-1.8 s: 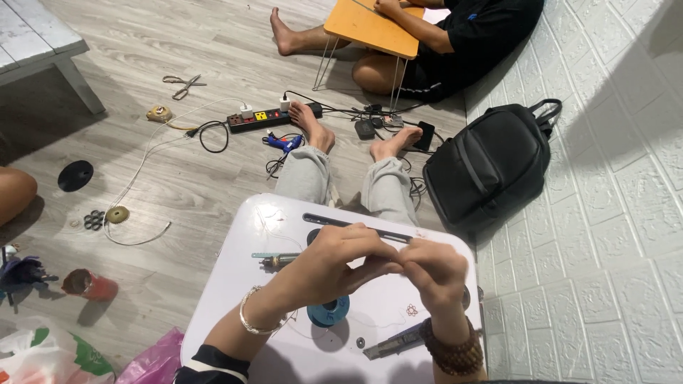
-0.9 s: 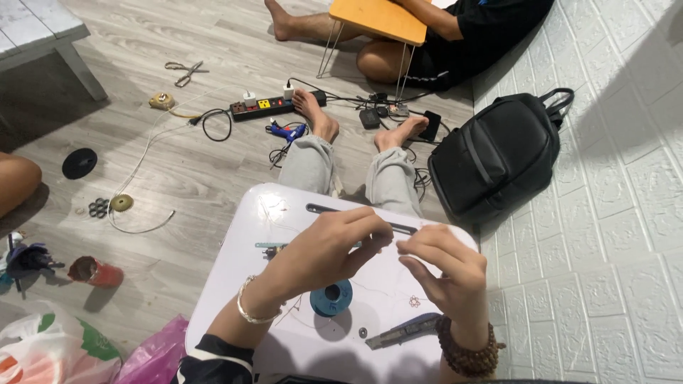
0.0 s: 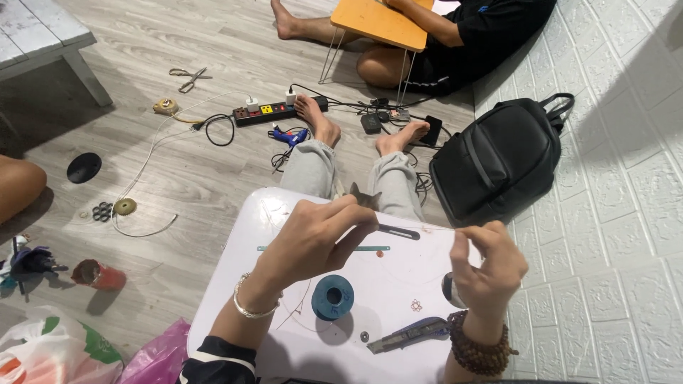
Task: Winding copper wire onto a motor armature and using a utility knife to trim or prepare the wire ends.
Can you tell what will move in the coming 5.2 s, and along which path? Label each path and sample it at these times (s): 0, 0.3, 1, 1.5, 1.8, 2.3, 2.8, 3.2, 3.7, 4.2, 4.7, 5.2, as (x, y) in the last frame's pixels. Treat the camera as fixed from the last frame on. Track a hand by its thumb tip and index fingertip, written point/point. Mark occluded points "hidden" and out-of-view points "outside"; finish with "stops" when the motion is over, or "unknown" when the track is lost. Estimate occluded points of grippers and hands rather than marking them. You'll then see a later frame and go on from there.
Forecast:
thin copper wire strand: (422, 226) (421, 223) hidden hidden hidden (387, 218) (404, 227) (397, 243) (402, 251) (405, 258) stops
left hand: (368, 226)/(368, 226) (370, 223)/(367, 223) (386, 257)/(383, 252) (385, 249)/(390, 239) (381, 250)/(381, 243) (332, 209)/(338, 207) (379, 234)/(374, 233) (384, 248)/(387, 239) (389, 255)/(390, 252) (392, 261)/(395, 257) (392, 264)/(394, 259) (396, 260)/(396, 255)
right hand: (457, 231)/(460, 233) (460, 230)/(464, 223) (435, 318)/(383, 265) (397, 258)/(387, 257) (397, 261)/(393, 267) (436, 226)/(435, 230) (436, 244)/(430, 224) (410, 260)/(406, 251) (407, 267)/(412, 251) (403, 268)/(411, 257) (403, 270)/(412, 263) (408, 265)/(416, 255)

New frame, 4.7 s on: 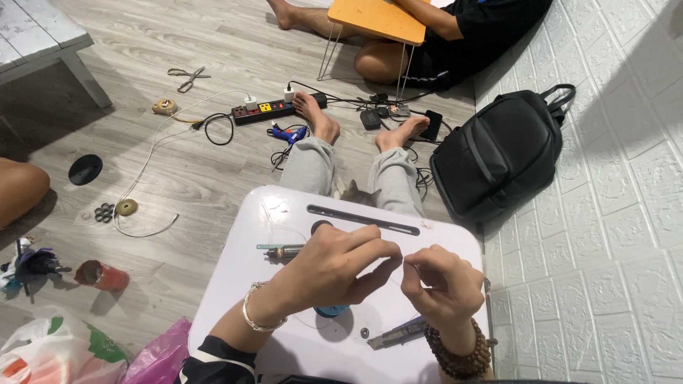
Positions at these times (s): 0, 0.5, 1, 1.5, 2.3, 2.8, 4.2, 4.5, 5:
thin copper wire strand: (403, 260) (404, 258) (410, 250) (417, 258) (420, 274) (413, 286) (414, 282) (413, 283) (421, 286)
left hand: (390, 261)/(392, 256) (394, 257)/(393, 252) (382, 251)/(383, 246) (394, 262)/(400, 260) (408, 271)/(408, 269) (398, 285)/(410, 292) (397, 275)/(413, 285) (395, 283)/(414, 293) (408, 289)/(417, 292)
right hand: (402, 267)/(410, 260) (407, 261)/(415, 252) (426, 265)/(433, 253) (423, 267)/(432, 262) (423, 278)/(433, 276) (439, 289)/(423, 309) (429, 293)/(421, 301) (428, 294)/(419, 309) (421, 305)/(413, 292)

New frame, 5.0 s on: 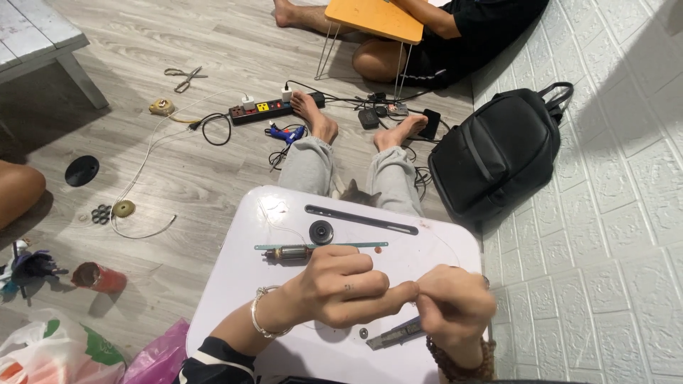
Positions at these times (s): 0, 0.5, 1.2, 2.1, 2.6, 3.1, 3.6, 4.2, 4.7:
thin copper wire strand: (418, 286) (420, 284) (407, 271) (405, 275) (405, 272) (405, 268) (402, 266) (400, 262) (404, 237)
left hand: (406, 289)/(414, 292) (414, 289)/(412, 286) (398, 272)/(397, 270) (395, 279)/(392, 274) (391, 274)/(390, 273) (391, 271)/(389, 268) (390, 271)/(387, 266) (389, 267)/(389, 261) (356, 232)/(357, 228)
right hand: (418, 304)/(410, 292) (418, 281)/(416, 280) (411, 277)/(410, 267) (407, 278)/(409, 278) (411, 272)/(413, 274) (416, 274)/(420, 270) (411, 271)/(414, 268) (408, 269)/(411, 265) (445, 243)/(455, 235)

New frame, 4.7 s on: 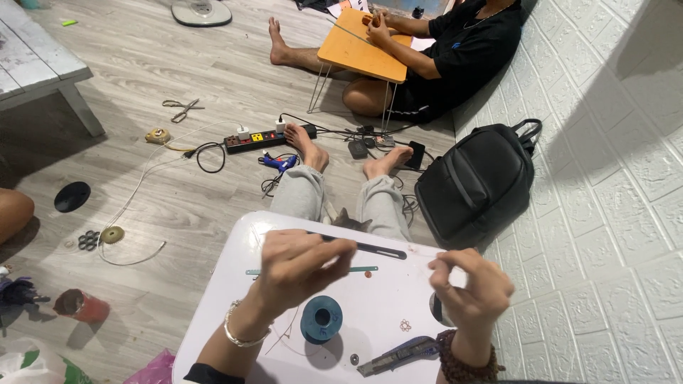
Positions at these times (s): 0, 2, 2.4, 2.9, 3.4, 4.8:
thin copper wire strand: (393, 257) hidden (427, 202) (417, 198) hidden (413, 196)
left hand: (348, 251)/(349, 248) (335, 198)/(343, 185) (297, 177)/(292, 180) (243, 152)/(240, 153) (291, 182)/(293, 175) (204, 145)/(199, 139)

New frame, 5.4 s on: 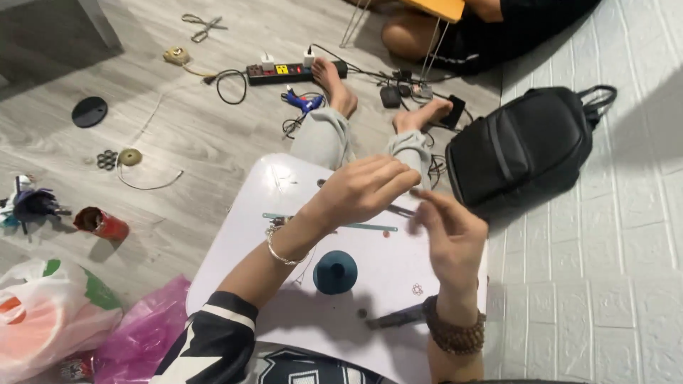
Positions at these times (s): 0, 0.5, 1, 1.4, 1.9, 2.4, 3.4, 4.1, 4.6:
thin copper wire strand: (415, 187) (485, 180) (487, 191) (460, 185) (423, 177) (469, 169) hidden hidden (477, 176)
left hand: (413, 177)/(427, 172) (355, 117)/(354, 112) (291, 91)/(289, 86) (331, 109)/(334, 112) (402, 165)/(412, 163) (330, 111)/(332, 104) (407, 170)/(418, 166) (366, 128)/(369, 125) (355, 131)/(350, 125)
right hand: (420, 203)/(414, 191) (646, 251)/(635, 249) outside (633, 263)/(665, 272) (441, 190)/(431, 187) (604, 229)/(608, 230) (425, 176)/(418, 167) (575, 211)/(580, 226) (601, 220)/(599, 234)

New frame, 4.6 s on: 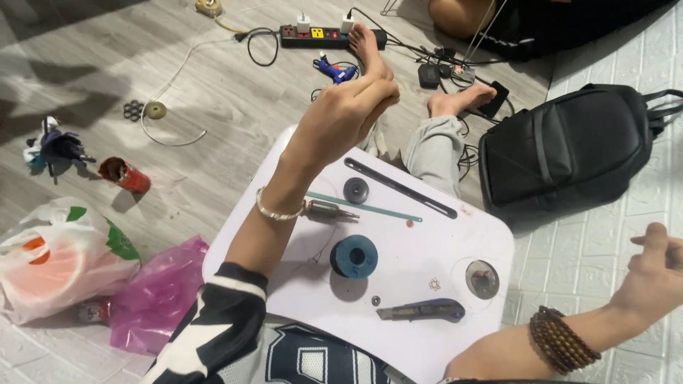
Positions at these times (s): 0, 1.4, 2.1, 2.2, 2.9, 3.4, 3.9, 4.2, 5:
thin copper wire strand: (525, 162) (388, 207) (401, 224) (403, 219) (494, 205) (468, 222) stops
motor armature: (323, 211) (323, 211) (338, 185) (345, 177) (470, 156) (462, 172) (471, 178) (478, 183) (486, 202)
left hand: (395, 99)/(391, 92) (345, 205)/(353, 198) (334, 195)/(330, 184) (347, 186)/(346, 178) (453, 148)/(489, 116) (448, 160)/(479, 111) (455, 167)/(478, 124) (458, 187)/(480, 115) (460, 233)/(500, 136)
right hand: (656, 224)/(650, 238) (418, 217)/(412, 220) (409, 223)/(404, 222) (411, 220)/(407, 220) (503, 223)/(505, 208) (474, 235)/(482, 227) stops

